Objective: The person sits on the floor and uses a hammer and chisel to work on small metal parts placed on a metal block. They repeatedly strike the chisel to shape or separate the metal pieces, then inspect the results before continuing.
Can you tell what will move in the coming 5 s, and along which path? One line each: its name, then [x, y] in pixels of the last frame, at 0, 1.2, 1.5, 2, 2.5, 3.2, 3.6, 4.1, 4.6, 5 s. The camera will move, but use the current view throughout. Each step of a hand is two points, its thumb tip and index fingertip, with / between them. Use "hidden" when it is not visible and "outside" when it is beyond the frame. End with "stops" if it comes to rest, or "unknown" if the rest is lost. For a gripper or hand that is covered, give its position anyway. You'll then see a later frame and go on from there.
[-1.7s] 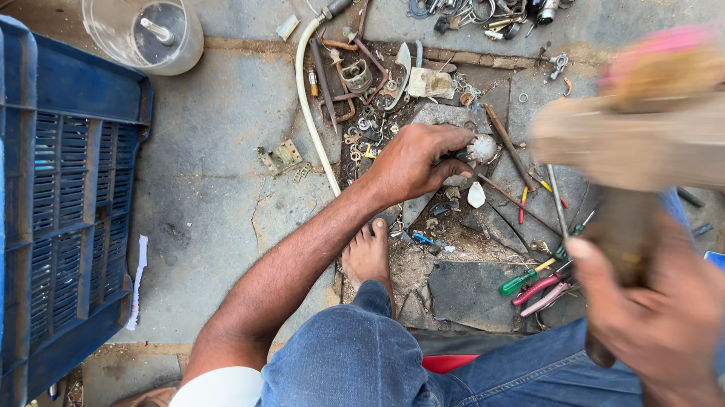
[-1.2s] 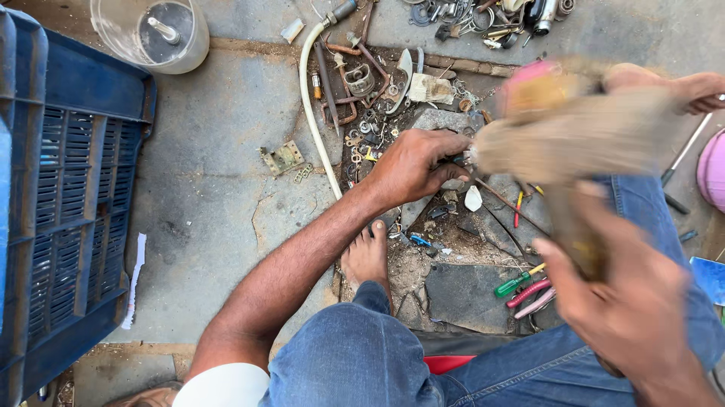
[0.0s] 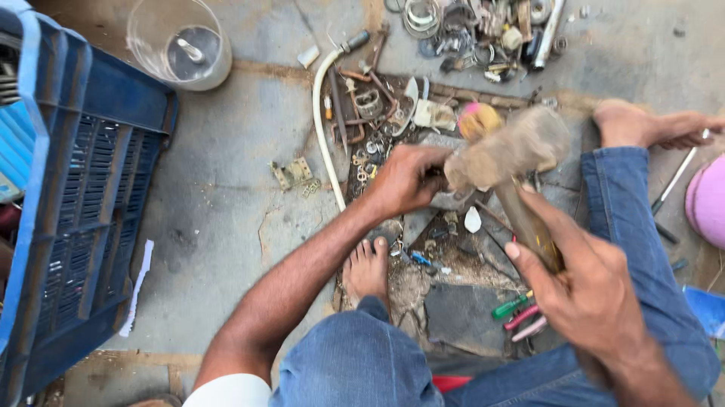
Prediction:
wooden-handled hammer: [521, 198] [488, 305] stops
steel chisel with blue markings: [439, 172] [375, 260] [369, 257] [373, 256] hidden hidden hidden hidden hidden [418, 244]
small metal part: hidden hidden [424, 200] [478, 215] outside outside hidden hidden hidden hidden
left hand: [447, 183]/[459, 160] [364, 274]/[364, 259] [344, 272]/[338, 261] [332, 275]/[336, 257] [412, 209]/[415, 190] outside outside outside outside [379, 196]/[377, 174]
right hand: [520, 248]/[540, 193] [448, 228]/[454, 210] [416, 199]/[423, 188] [477, 207]/[476, 200] outside outside outside outside outside outside

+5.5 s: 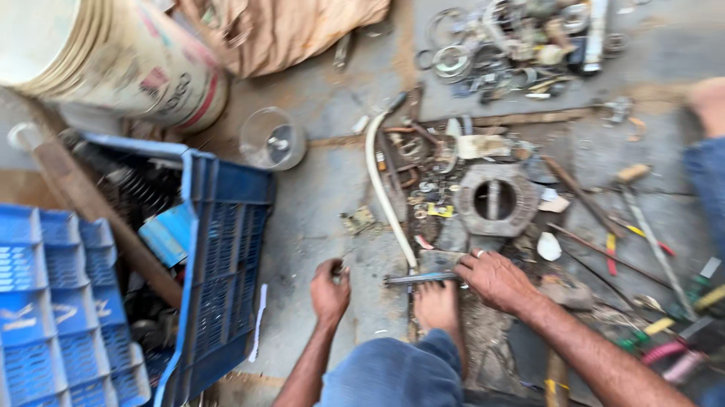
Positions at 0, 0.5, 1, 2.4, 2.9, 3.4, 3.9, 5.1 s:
steel chisel with blue markings: [421, 277] [428, 275] [509, 300] [556, 245] [542, 237] [569, 228] [575, 234] [547, 232]
small metal part: [339, 271] [374, 230] [390, 237] [487, 225] [491, 229] [490, 226] [494, 211] [485, 232]
left hand: [348, 268]/[340, 261] [383, 238]/[379, 230] [404, 239]/[399, 231] [480, 228]/[486, 222] [479, 229]/[485, 219] [478, 220]/[480, 218] [483, 204]/[479, 203] [475, 235]/[483, 223]
right hand: [472, 280]/[460, 268] [460, 281]/[455, 268] [527, 321]/[516, 297] [538, 249]/[542, 233] [508, 243]/[517, 230] [525, 231]/[545, 218] [529, 237]/[549, 226] [502, 236]/[519, 224]

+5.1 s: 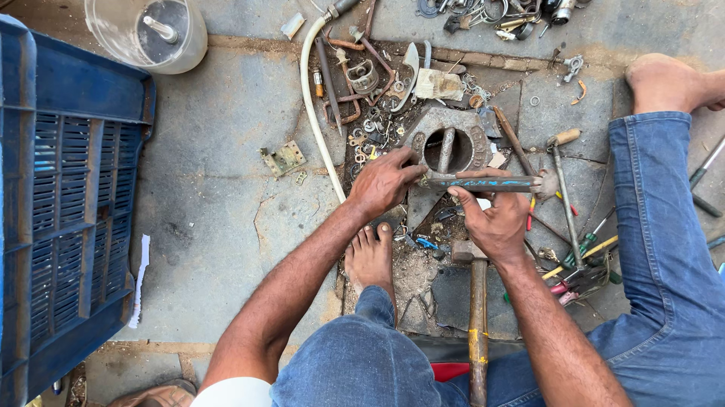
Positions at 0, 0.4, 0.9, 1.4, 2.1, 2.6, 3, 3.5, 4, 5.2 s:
wooden-handled hammer: [478, 294] [478, 294] [478, 294] [478, 294] [485, 286] [656, 272] [585, 241] [635, 262] [540, 251] [483, 281]
steel chisel with blue markings: [493, 183] [481, 182] [481, 181] [469, 167] [481, 177] [473, 180] [468, 181] [462, 176] [402, 151] [293, 231]
left hand: [414, 181]/[423, 168] [416, 177]/[423, 167] [418, 176]/[423, 168] [461, 195]/[465, 155] [482, 195]/[493, 160] [477, 199]/[486, 165] [471, 198]/[482, 168] [467, 199]/[474, 167] [424, 168]/[425, 146] [273, 208]/[259, 224]
right hand: [453, 189]/[473, 176] [447, 187]/[466, 175] [446, 185]/[465, 173] [444, 180]/[459, 168] [469, 283]/[473, 288] [577, 301]/[610, 281] [547, 288]/[585, 260] [559, 295]/[600, 279] [517, 287]/[520, 275] [434, 178]/[439, 175]

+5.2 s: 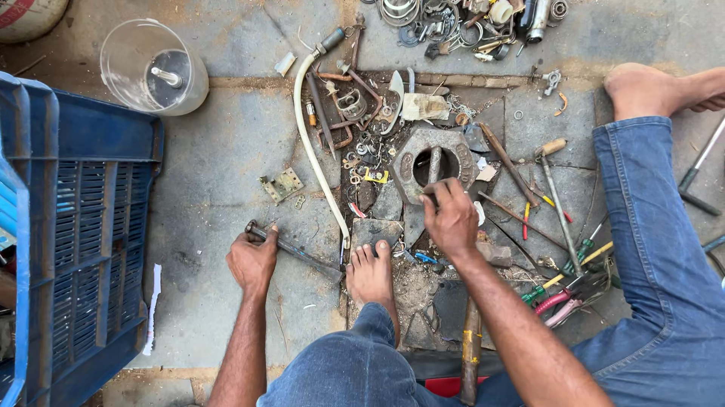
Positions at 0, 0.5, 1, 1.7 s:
steel chisel with blue markings: [294, 251] [313, 249] hidden hidden
small metal part: [428, 199] [565, 215] [592, 347] outside
left hand: [275, 230]/[261, 246] [292, 212]/[277, 219] [285, 215]/[280, 211] outside
right hand: [425, 193]/[429, 190] [564, 221]/[570, 208] [724, 338]/outside outside

